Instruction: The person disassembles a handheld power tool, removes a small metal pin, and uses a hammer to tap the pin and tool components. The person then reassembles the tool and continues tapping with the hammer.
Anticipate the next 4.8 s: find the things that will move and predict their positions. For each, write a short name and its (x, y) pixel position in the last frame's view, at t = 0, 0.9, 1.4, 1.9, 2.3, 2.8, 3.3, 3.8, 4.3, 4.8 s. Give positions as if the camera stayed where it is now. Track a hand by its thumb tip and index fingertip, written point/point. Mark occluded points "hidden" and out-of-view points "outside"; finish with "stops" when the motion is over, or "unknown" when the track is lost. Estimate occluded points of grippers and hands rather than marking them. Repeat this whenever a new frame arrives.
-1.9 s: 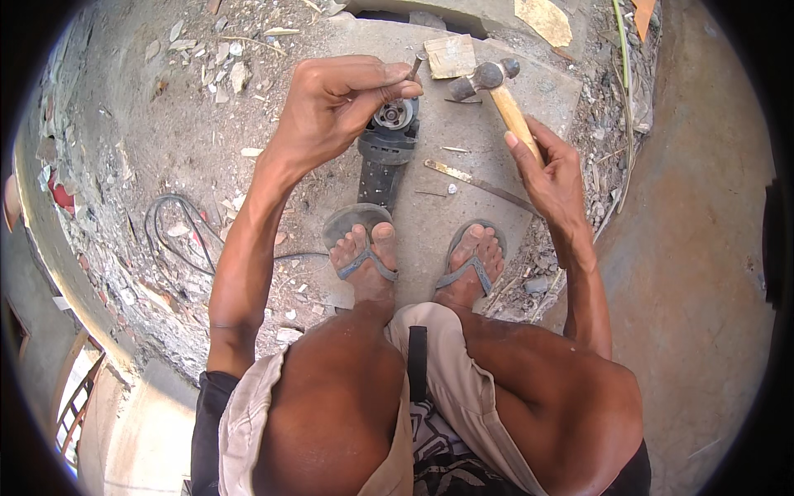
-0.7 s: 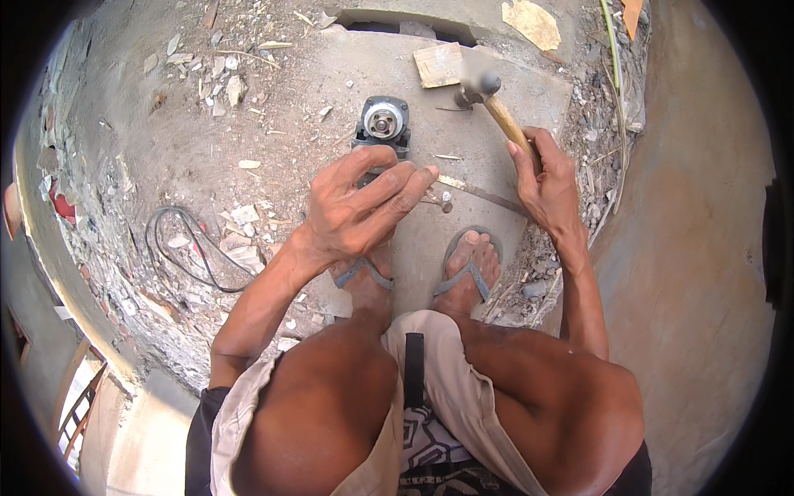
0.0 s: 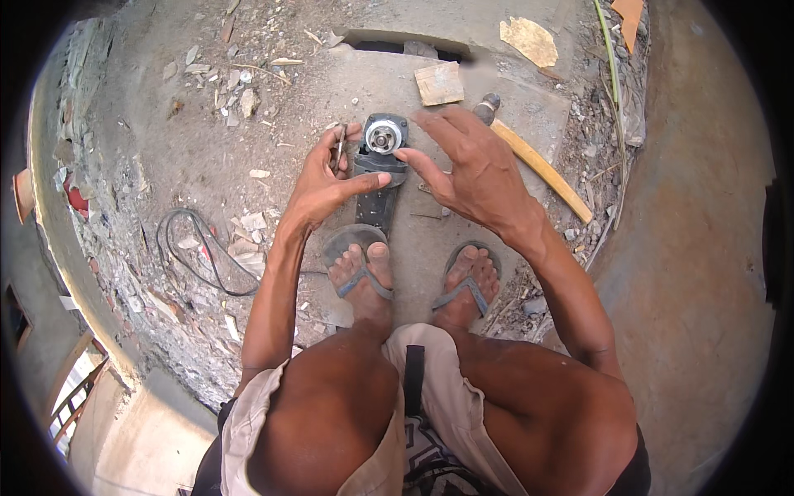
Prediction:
dark angle grinder: (380, 170) (407, 181) (420, 175) stops
small metal pin: (340, 146) (373, 148) (393, 149) (402, 159) stops
left hand: (376, 179)/(356, 132) (432, 185)/(390, 151) (439, 185)/(407, 144) (443, 192)/(411, 147) stops
right hand: (411, 155)/(421, 124) (444, 170)/(453, 145) (460, 171)/(463, 148) (462, 175)/(465, 157) (464, 177)/(468, 152) (467, 174)/(465, 157) stops

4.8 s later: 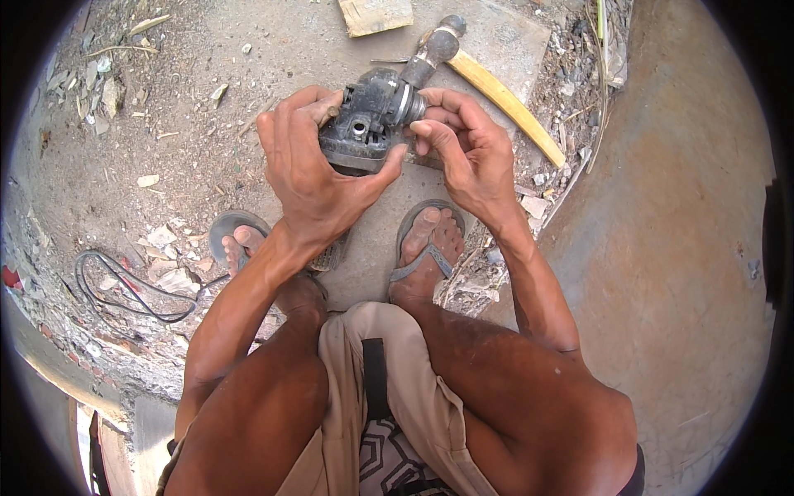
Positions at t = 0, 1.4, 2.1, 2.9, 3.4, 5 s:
dark angle grinder: (356, 146) (354, 146) (315, 149) (278, 131) (303, 134) (293, 154)
hacksaw blade: (428, 161) (428, 161) (428, 161) (447, 159) (620, 161) (333, 93)
small metal pin: (330, 115) hidden hidden hidden hidden (256, 73)
left hand: (389, 149)/(344, 99) (389, 149)/(340, 97) (354, 141)/(294, 108) (314, 117)/(246, 88) (331, 100)/(309, 48) (325, 86)/(297, 58)
right hand: (423, 122)/(418, 98) (410, 137)/(421, 91) (418, 149)/(431, 106) (461, 166)/(468, 161) (623, 212)/(636, 177) (332, 144)/(342, 120)

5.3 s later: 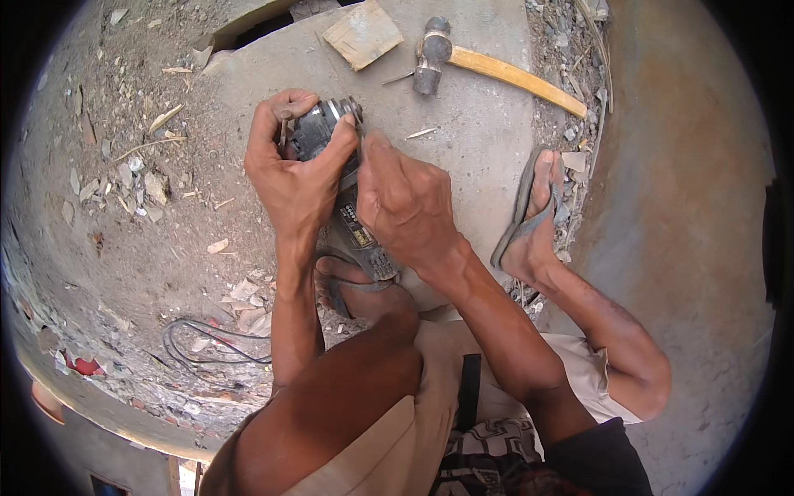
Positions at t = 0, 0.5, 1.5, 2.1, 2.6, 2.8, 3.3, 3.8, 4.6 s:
hacksaw blade: (360, 126) (369, 146) (359, 124) (362, 123) (375, 155) (364, 137) (357, 112) (367, 143) (373, 155)
right hand: (372, 173)/(375, 143) (380, 182)/(380, 153) (376, 174)/(374, 143) (373, 172)/(378, 142) (382, 185)/(385, 159) (372, 182)/(381, 152) (368, 172)/(374, 140) (369, 187)/(379, 150) (373, 185)/(382, 158)

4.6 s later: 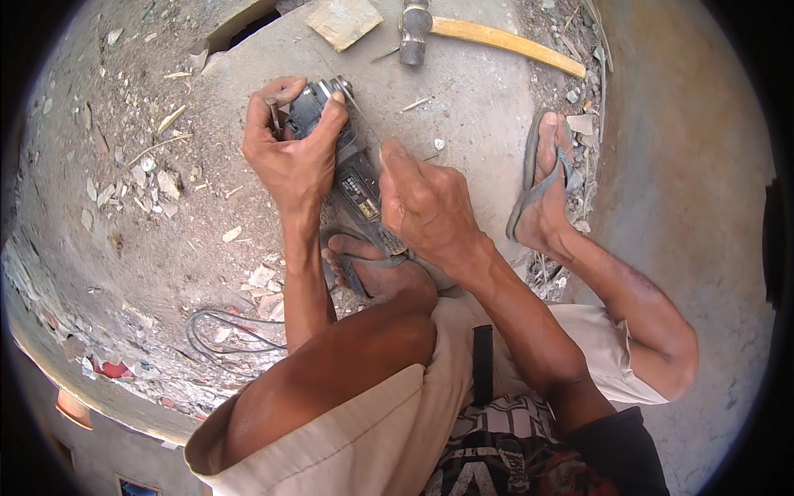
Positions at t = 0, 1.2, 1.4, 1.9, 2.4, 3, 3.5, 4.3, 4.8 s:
hacksaw blade: (371, 129) (360, 105) (374, 129) (358, 104) (360, 105) (358, 101) (377, 136) (357, 103) (356, 96)
small metal pin: (274, 117) (287, 160) stops
left hand: (337, 95)/(303, 85) (332, 121)/(303, 139) (329, 120)/(298, 117) (331, 122)/(307, 128) stops
right hand: (373, 158)/(379, 131) (370, 136)/(368, 112) (384, 163)/(381, 136) (378, 144)/(370, 123) (371, 139)/(371, 118) (365, 141)/(369, 108) (378, 173)/(385, 143) (368, 155)/(372, 125) (363, 147)/(367, 114)

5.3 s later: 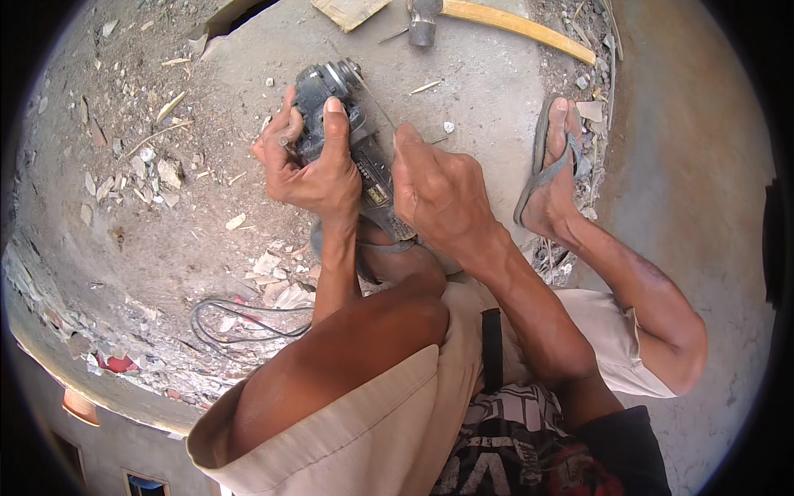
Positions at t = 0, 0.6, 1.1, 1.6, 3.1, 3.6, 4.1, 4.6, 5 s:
dark angle grinder: (360, 149) (359, 153) (360, 151) (352, 157) stops
hacksaw blade: (386, 117) (358, 75) (389, 66) (393, 35) (587, 60) (531, 36) (520, 43) (549, 58) (553, 59)
left hand: (336, 102)/(308, 111) (337, 105)/(309, 114) (338, 108)/(308, 108) (328, 119)/(295, 125) (333, 117)/(296, 131) (330, 115)/(296, 132) (330, 118)/(297, 131) (316, 122)/(286, 131) (317, 122)/(286, 130)
right hand: (382, 147)/(387, 112) (364, 105)/(380, 111) (391, 82)/(383, 82) (398, 57)/(374, 68) (582, 74)/outside (583, 85)/(526, 20) (562, 70)/(496, 25) (526, 60)/(456, 32) (514, 55)/(452, 32)

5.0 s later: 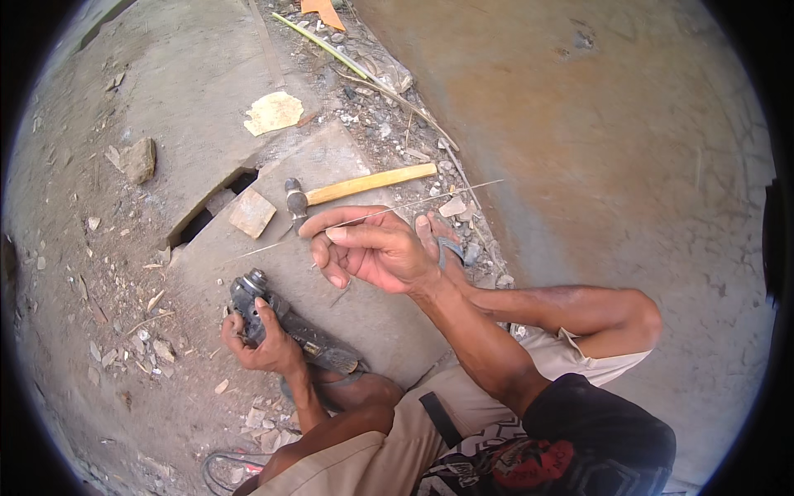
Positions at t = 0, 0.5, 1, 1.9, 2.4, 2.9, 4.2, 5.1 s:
hacksaw blade: (362, 218) (345, 216) (333, 212) (327, 198) (328, 230) (324, 235) (325, 196) (335, 185)
right hand: (337, 232)/(303, 233) (347, 217)/(318, 210) (323, 239)/(307, 211) (318, 251)/(295, 215) (328, 222)/(299, 203) (329, 227)/(299, 209) (336, 207)/(307, 199) (348, 198)/(307, 210)

